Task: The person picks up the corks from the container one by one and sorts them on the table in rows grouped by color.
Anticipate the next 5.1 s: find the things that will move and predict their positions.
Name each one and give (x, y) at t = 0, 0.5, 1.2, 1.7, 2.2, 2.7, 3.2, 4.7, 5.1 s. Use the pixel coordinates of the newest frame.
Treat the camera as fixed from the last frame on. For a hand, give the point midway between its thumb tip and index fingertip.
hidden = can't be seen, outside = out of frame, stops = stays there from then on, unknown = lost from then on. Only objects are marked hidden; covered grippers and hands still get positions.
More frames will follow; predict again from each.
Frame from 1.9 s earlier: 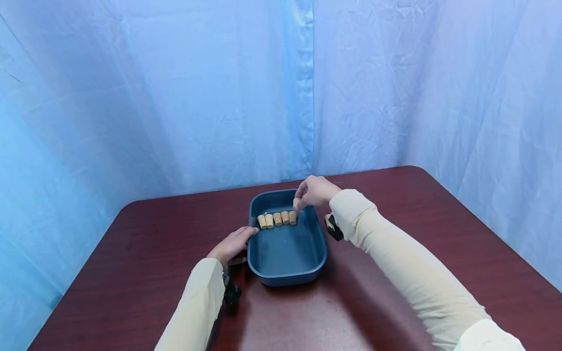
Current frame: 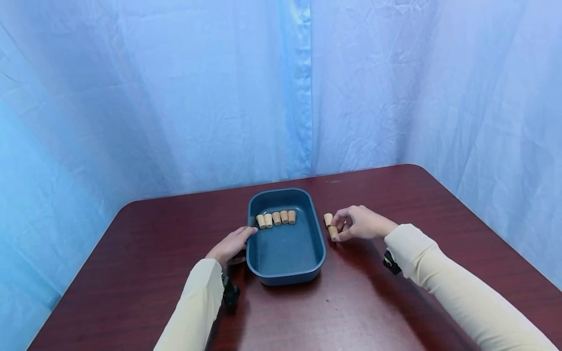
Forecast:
right hand: (338, 233) (338, 239) (339, 240) (339, 240) (335, 224) (318, 204) (304, 194) (290, 207) (294, 216)

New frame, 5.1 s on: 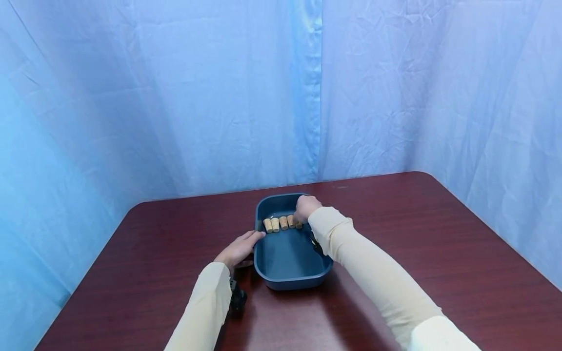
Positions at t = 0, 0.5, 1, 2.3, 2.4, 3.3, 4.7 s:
tan cork: (298, 222) hidden hidden (295, 212) (296, 210) (326, 210) (357, 235)
right hand: (301, 220) (301, 223) (300, 223) (297, 217) (298, 216) (327, 210) (358, 238)

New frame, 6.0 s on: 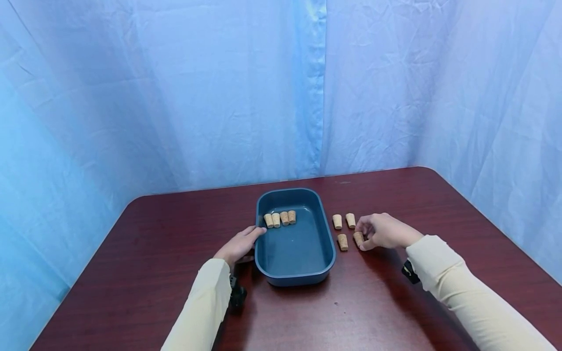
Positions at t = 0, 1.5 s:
right hand: (362, 242) (325, 199)

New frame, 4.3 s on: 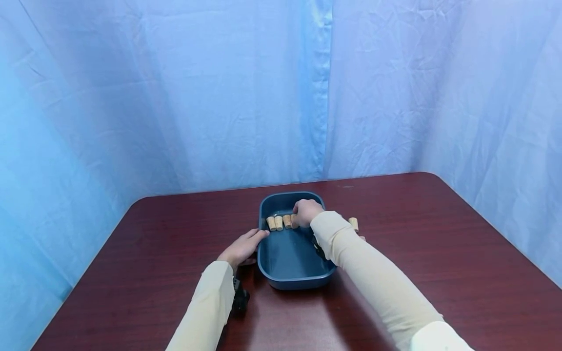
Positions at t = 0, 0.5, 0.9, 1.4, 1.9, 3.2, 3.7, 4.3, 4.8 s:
tan cork: (294, 221) (295, 221) (295, 220) (298, 210) (311, 204) (360, 218) (375, 232) (377, 238) (377, 238)
right hand: (297, 218) (298, 218) (298, 221) (301, 211) (313, 207) (362, 221) (378, 236) stops

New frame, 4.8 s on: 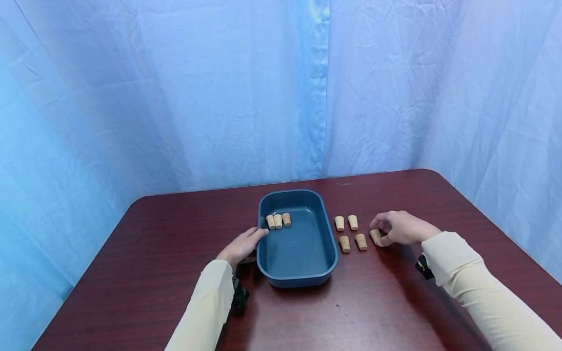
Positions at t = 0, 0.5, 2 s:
right hand: (378, 236) (360, 217) (304, 191)

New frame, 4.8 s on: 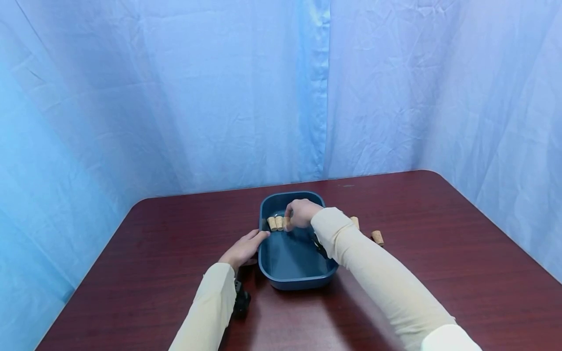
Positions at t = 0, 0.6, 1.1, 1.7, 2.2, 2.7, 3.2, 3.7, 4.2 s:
tan cork: (288, 223) (289, 215) (300, 209) (327, 207) (350, 212) (374, 218) (391, 230) (393, 236) (393, 237)
right hand: (290, 224) (291, 217) (304, 210) (331, 209) (353, 215) (376, 220) (393, 232) (398, 237) (393, 230)

